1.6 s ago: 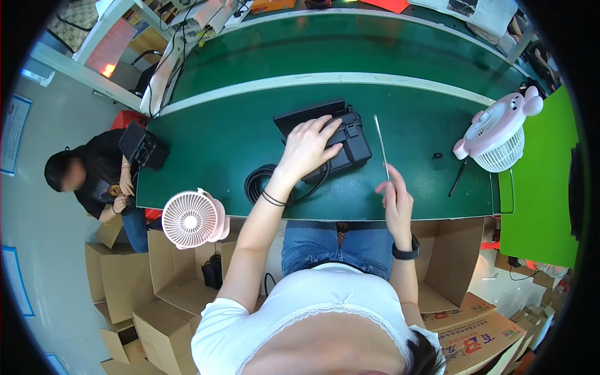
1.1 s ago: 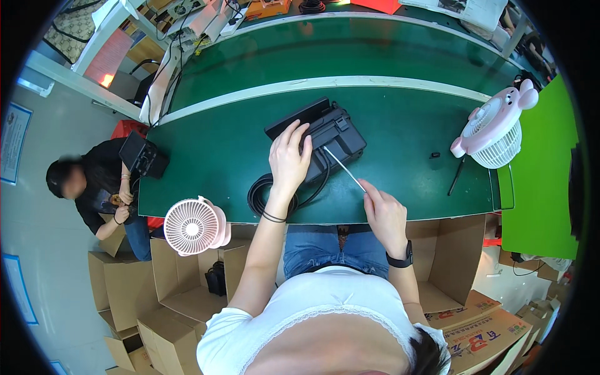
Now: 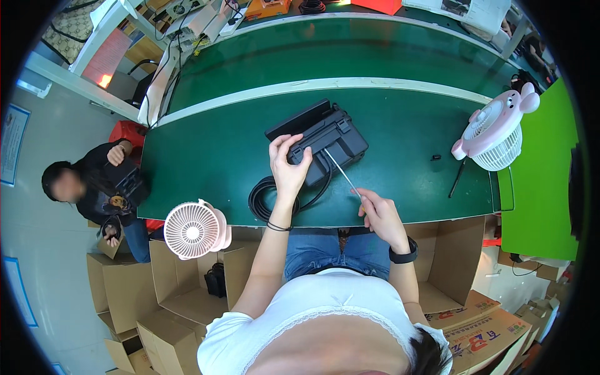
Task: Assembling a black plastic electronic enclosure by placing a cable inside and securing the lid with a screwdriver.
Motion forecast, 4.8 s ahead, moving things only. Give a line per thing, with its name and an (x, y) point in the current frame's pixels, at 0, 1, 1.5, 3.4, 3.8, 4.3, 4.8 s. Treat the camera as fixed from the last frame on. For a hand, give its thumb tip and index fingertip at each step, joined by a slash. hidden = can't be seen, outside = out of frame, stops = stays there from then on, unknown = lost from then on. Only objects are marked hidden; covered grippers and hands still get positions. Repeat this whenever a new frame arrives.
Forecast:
black plastic enclosure with solar panel: (321, 142) (323, 143) (321, 142) (332, 173) (257, 122) (186, 128) (180, 131)
long screwdriver with yellow handle: (356, 191) (360, 198) (350, 198) (397, 172) stops
coiled black cable: (273, 199) (273, 199) (273, 199) (261, 176) (236, 162) (173, 191) (162, 195)
left hand: (308, 149)/(301, 140) (310, 155)/(306, 149) (309, 155)/(304, 149) (317, 207)/(303, 182) (265, 148)/(238, 138) (212, 137)/(178, 158) (201, 145)/(179, 159)
right hand: (364, 200)/(355, 192) (371, 206)/(363, 200) (358, 209)/(357, 201) (386, 173)/(384, 164) (385, 178)/(385, 167) (389, 173)/(387, 164) (388, 173)/(386, 165)

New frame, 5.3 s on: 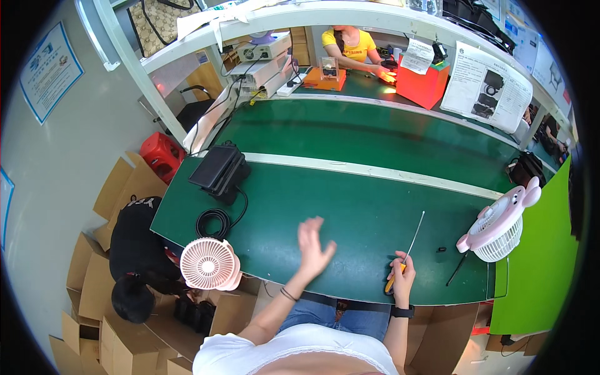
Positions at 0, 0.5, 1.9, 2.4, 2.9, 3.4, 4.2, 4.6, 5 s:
left hand: (328, 242)/(315, 219) (327, 271)/(327, 257) (331, 259)/(333, 256) (325, 255)/(328, 252) (315, 252)/(317, 242) (312, 251)/(311, 249) (321, 254)/(321, 255) (338, 255)/(329, 262) (341, 257)/(330, 263)

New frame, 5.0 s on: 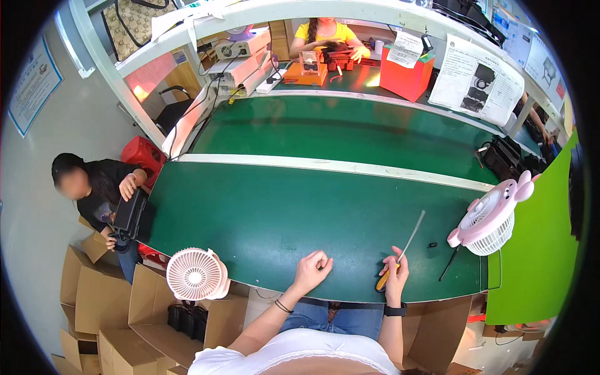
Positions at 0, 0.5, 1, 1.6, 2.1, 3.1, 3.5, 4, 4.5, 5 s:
black plastic enclosure with solar panel: (337, 56) (337, 56) (337, 56) (337, 56) (337, 56) (337, 56) (337, 56) (366, 136) (417, 219) (362, 193)
long screwdriver with yellow handle: (398, 257) (400, 255) (395, 253) (394, 255) (395, 255) (394, 179) (379, 171) (365, 222) (377, 286) (397, 271)
coiled black cable: hidden hidden hidden hidden hidden (399, 167) (397, 169) (374, 218) (374, 277) (399, 259)
left hand: (331, 259)/(319, 265) (330, 259)/(318, 267) (326, 257)/(316, 265) (326, 258)/(316, 265) (328, 260)/(318, 267) (331, 262)/(320, 269) (329, 260)/(319, 268) (330, 257)/(320, 264) (328, 232)/(314, 212) (337, 208)/(333, 192)
right hand: (391, 257)/(391, 248) (392, 255)/(396, 245) (386, 254)/(390, 246) (385, 255)/(388, 247) (386, 256)/(389, 248) (384, 179)/(386, 171) (381, 181)/(382, 168) (364, 236)/(368, 223) (378, 301)/(374, 289) (393, 285)/(394, 273)

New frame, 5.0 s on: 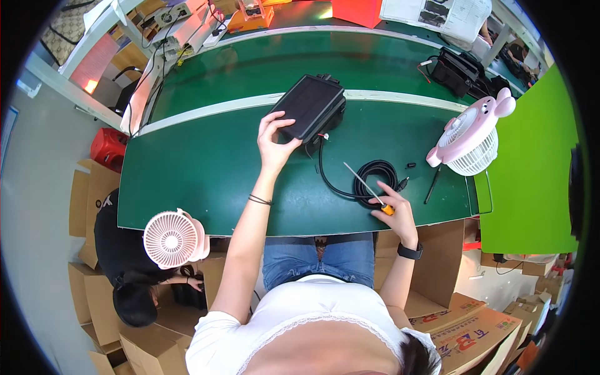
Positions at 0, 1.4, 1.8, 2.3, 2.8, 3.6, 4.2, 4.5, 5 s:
black plastic enclosure with solar panel: (310, 110) (301, 172) (298, 172) (294, 170) (292, 166) (284, 163) (280, 174) (282, 186) (274, 177)
long screwdriver with yellow handle: (377, 197) (358, 185) (356, 187) (352, 183) (350, 159) (352, 187) (363, 156) (338, 138) (357, 160)
left hand: (299, 138)/(291, 122) (269, 136)/(262, 130) (286, 218)/(290, 216) (294, 219)/(288, 212) (256, 176)/(254, 174) (271, 222)/(259, 210) (298, 217)/(287, 206) (299, 231)/(287, 220) (305, 209)/(282, 196)
right hand: (376, 213)/(375, 199) (330, 205)/(348, 179) (329, 207)/(346, 182) (329, 202)/(342, 177) (329, 176)/(339, 155) (329, 202)/(343, 190) (339, 160)/(353, 153) (323, 150)/(334, 143) (333, 171)/(349, 169)

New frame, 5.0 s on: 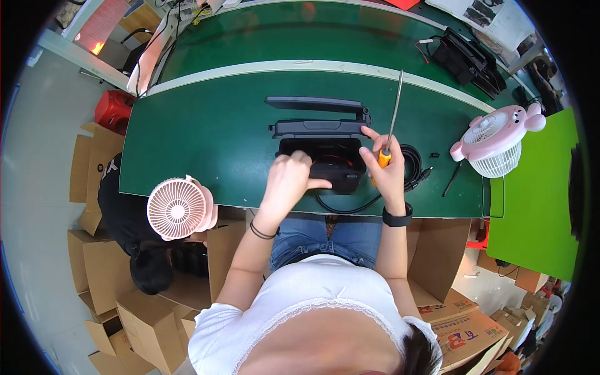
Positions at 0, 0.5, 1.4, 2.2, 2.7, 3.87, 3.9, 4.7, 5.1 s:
black plastic enclosure with solar panel: (320, 152) (315, 154) (316, 148) (315, 149) (315, 150) (312, 141) (313, 141) (305, 127) (301, 126)
long screwdriver with yellow handle: (388, 142) (366, 160) (373, 156) (374, 154) (377, 148) (368, 138) (368, 138) (373, 174) (350, 177)
left hand: (325, 185)/(302, 169) (308, 174)/(277, 152) (299, 166)/(277, 146) (300, 167)/(278, 154) (300, 170)/(277, 159) (287, 149)/(266, 124) (287, 148)/(267, 124) (316, 130)/(302, 104) (281, 117)/(280, 108)
right hand: (362, 150)/(378, 150) (336, 177)/(360, 163) (340, 164)/(361, 162) (345, 166)/(364, 167) (347, 150)/(364, 156) (344, 144)/(361, 145) (344, 143)/(361, 144) (374, 190)/(374, 168) (354, 190)/(353, 171)

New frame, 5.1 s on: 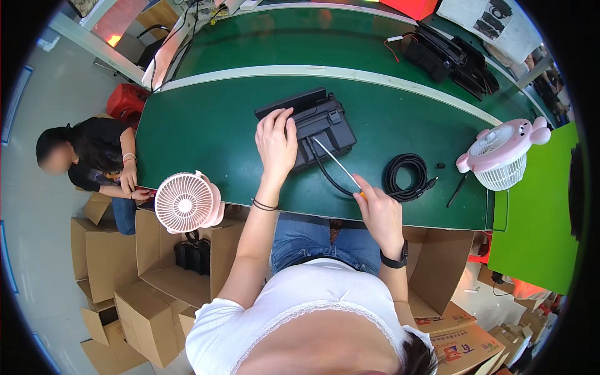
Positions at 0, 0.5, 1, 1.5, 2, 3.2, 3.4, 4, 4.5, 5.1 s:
black plastic enclosure with solar panel: (310, 129) (309, 130) (308, 129) (306, 128) (305, 128) (288, 156) (299, 169) (319, 168) (240, 106) (183, 111)
long screwdriver with yellow handle: (355, 182) (345, 184) (345, 188) (348, 193) (336, 187) (388, 162) (382, 153) (396, 163) (427, 168) (418, 174)
coiled black cable: (406, 177) (406, 177) (406, 177) (406, 177) (406, 177) (406, 177) (406, 177) (406, 177) (374, 176) (297, 153)
left hand: (291, 120)/(291, 110) (292, 123)/(291, 113) (294, 125)/(293, 114) (290, 126)/(291, 116) (289, 126)/(292, 117) (274, 181)/(270, 177) (296, 201)/(285, 197) (310, 199)/(282, 164) (263, 126)/(228, 125) (214, 126)/(184, 129)
right hand: (359, 195)/(358, 176) (349, 197)/(351, 181) (348, 196)/(342, 182) (350, 206)/(351, 186) (339, 202)/(340, 181) (370, 173)/(379, 171) (358, 160)/(369, 159) (370, 167)/(383, 167) (407, 175)/(415, 176) (403, 176)/(408, 176)

